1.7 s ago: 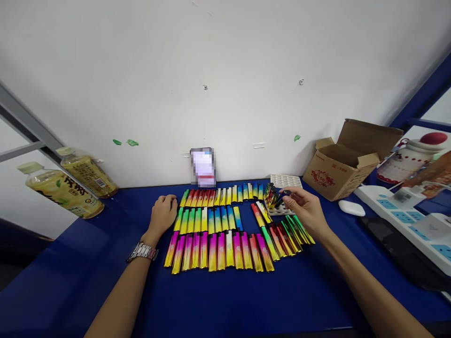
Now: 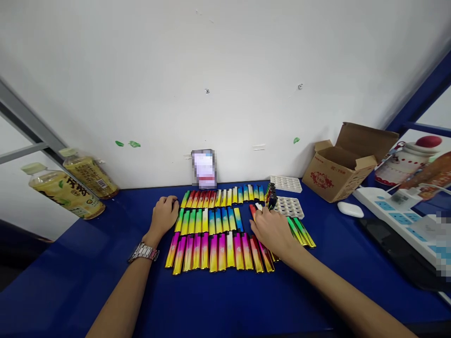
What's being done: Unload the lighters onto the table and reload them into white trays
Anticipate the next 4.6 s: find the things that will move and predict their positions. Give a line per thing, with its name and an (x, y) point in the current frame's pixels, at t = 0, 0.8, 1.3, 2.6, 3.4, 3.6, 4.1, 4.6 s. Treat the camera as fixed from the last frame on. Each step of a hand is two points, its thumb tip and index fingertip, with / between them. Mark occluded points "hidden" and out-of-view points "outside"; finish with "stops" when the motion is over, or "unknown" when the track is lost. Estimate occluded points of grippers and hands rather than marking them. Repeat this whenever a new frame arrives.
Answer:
red and gold lighter: (254, 213) (256, 207) (260, 209) (266, 196) (277, 190) (276, 192) stops
right hand: (254, 219)/(257, 222) (249, 212)/(248, 211) (259, 190)/(257, 213) (266, 186)/(260, 190) (277, 189)/(276, 186) (277, 191)/(274, 189) (280, 192)/(274, 194) (277, 191)/(271, 188)

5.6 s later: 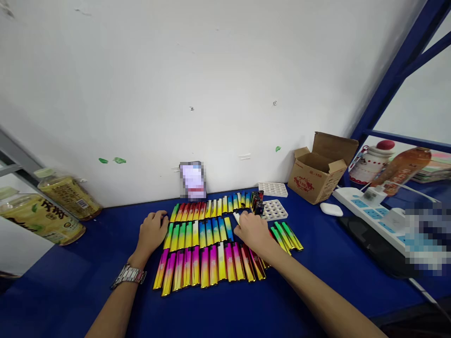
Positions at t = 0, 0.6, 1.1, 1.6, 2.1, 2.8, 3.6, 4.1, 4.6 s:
white and gold lighter: (238, 219) (241, 219) (238, 219) (244, 218) (243, 220) (250, 204) (265, 200) (263, 203) hidden
right hand: (244, 227)/(242, 225) (234, 223)/(240, 224) (235, 209)/(234, 220) (241, 207)/(245, 228) (239, 211)/(245, 230) (254, 192)/(247, 200) (268, 197)/(264, 199) (266, 198)/(263, 196) (243, 216)/(242, 221)

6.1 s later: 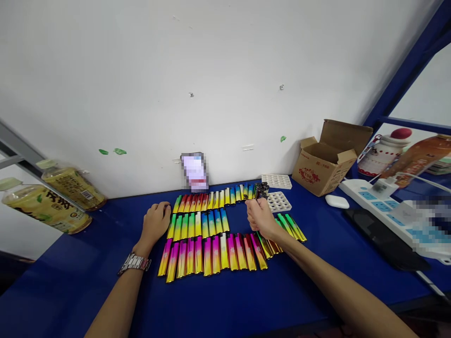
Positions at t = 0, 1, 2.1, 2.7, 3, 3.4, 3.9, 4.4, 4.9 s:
blue and gold lighter: (252, 207) (251, 209) (269, 194) (265, 197) hidden hidden hidden hidden hidden
blue and gold lighter: (225, 220) (225, 220) (225, 220) (225, 220) (225, 220) (229, 213) (240, 198) (251, 204) (248, 206)
right hand: (242, 201)/(258, 214) (241, 205)/(255, 214) (271, 189)/(272, 197) (281, 187)/(275, 186) (234, 212)/(237, 219) (229, 215)/(233, 219) (235, 203)/(239, 202) (248, 193)/(250, 208) (246, 197)/(249, 209)

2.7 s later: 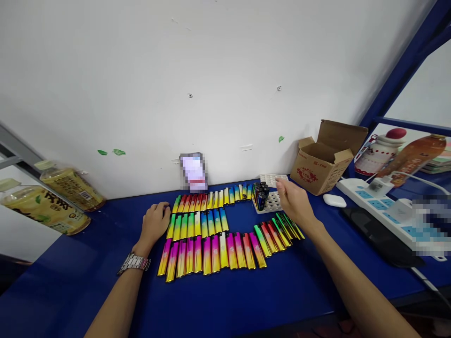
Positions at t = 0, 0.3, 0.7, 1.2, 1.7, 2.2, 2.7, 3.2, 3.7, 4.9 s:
blue and gold lighter: (224, 220) (224, 220) (228, 212) (239, 198) (250, 204) (247, 206) (246, 206) (268, 195) (269, 199) hidden
right hand: (279, 186)/(274, 186) (233, 212)/(236, 219) (228, 214)/(232, 218) (234, 203)/(238, 202) (247, 192)/(249, 208) (245, 197)/(248, 208) (244, 190)/(244, 210) (270, 191)/(267, 188) (274, 197)/(271, 197) (220, 220)/(224, 223)

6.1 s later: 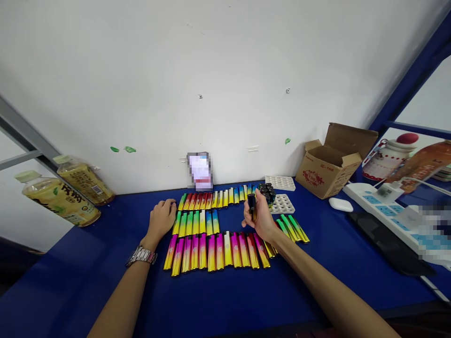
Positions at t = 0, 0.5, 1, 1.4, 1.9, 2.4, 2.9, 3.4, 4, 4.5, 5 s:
blue and gold lighter: (252, 206) (256, 204) (256, 206) (256, 207) (275, 195) (274, 202) (272, 200) hidden hidden hidden hidden
white lighter tray with holes: (278, 205) (278, 205) (278, 205) (278, 205) (278, 205) (278, 205) (278, 205) (279, 206) (285, 202) (278, 197) (244, 215)
left hand: (174, 203)/(175, 201) (172, 202)/(173, 199) (230, 209)/(230, 211) (221, 213)/(221, 215) (224, 216)/(224, 217) (225, 216)/(225, 218) (226, 216)/(226, 217) (235, 210)/(239, 207) (274, 210)/(264, 190) (265, 205)/(253, 186) (230, 216)/(225, 202)
right hand: (254, 188)/(248, 208) (254, 192)/(254, 209) (255, 197)/(255, 213) (256, 197)/(255, 215) (279, 190)/(273, 190) (283, 202)/(275, 201) (286, 201)/(278, 202) (278, 199)/(280, 200) (275, 213)/(274, 187) (272, 209)/(271, 185) (242, 228)/(244, 204)

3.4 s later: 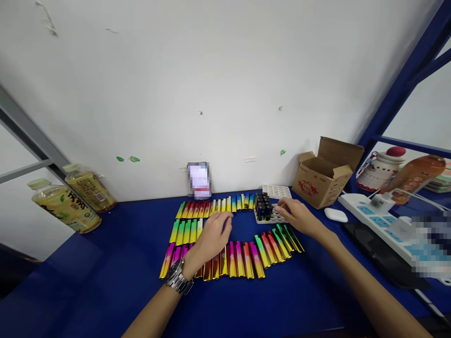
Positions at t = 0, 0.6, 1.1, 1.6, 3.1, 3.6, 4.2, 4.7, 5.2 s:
white lighter tray with holes: (271, 215) (277, 211) (271, 207) (240, 224) stops
blue and gold lighter: (252, 201) (252, 201) (252, 201) (252, 201) (253, 202) (254, 215) (255, 206) (260, 212) (258, 214)
left hand: (231, 218)/(236, 216) (269, 220)/(260, 200) (260, 214)/(250, 195) (226, 225)/(222, 211) (219, 221)/(225, 217) stops
right hand: (273, 208)/(276, 209) (271, 223)/(270, 197) (267, 219)/(267, 194) (238, 237)/(240, 213) (252, 202)/(253, 200) (248, 203)/(258, 220) (251, 204)/(253, 210) (258, 202)/(262, 219) (257, 204)/(258, 221)

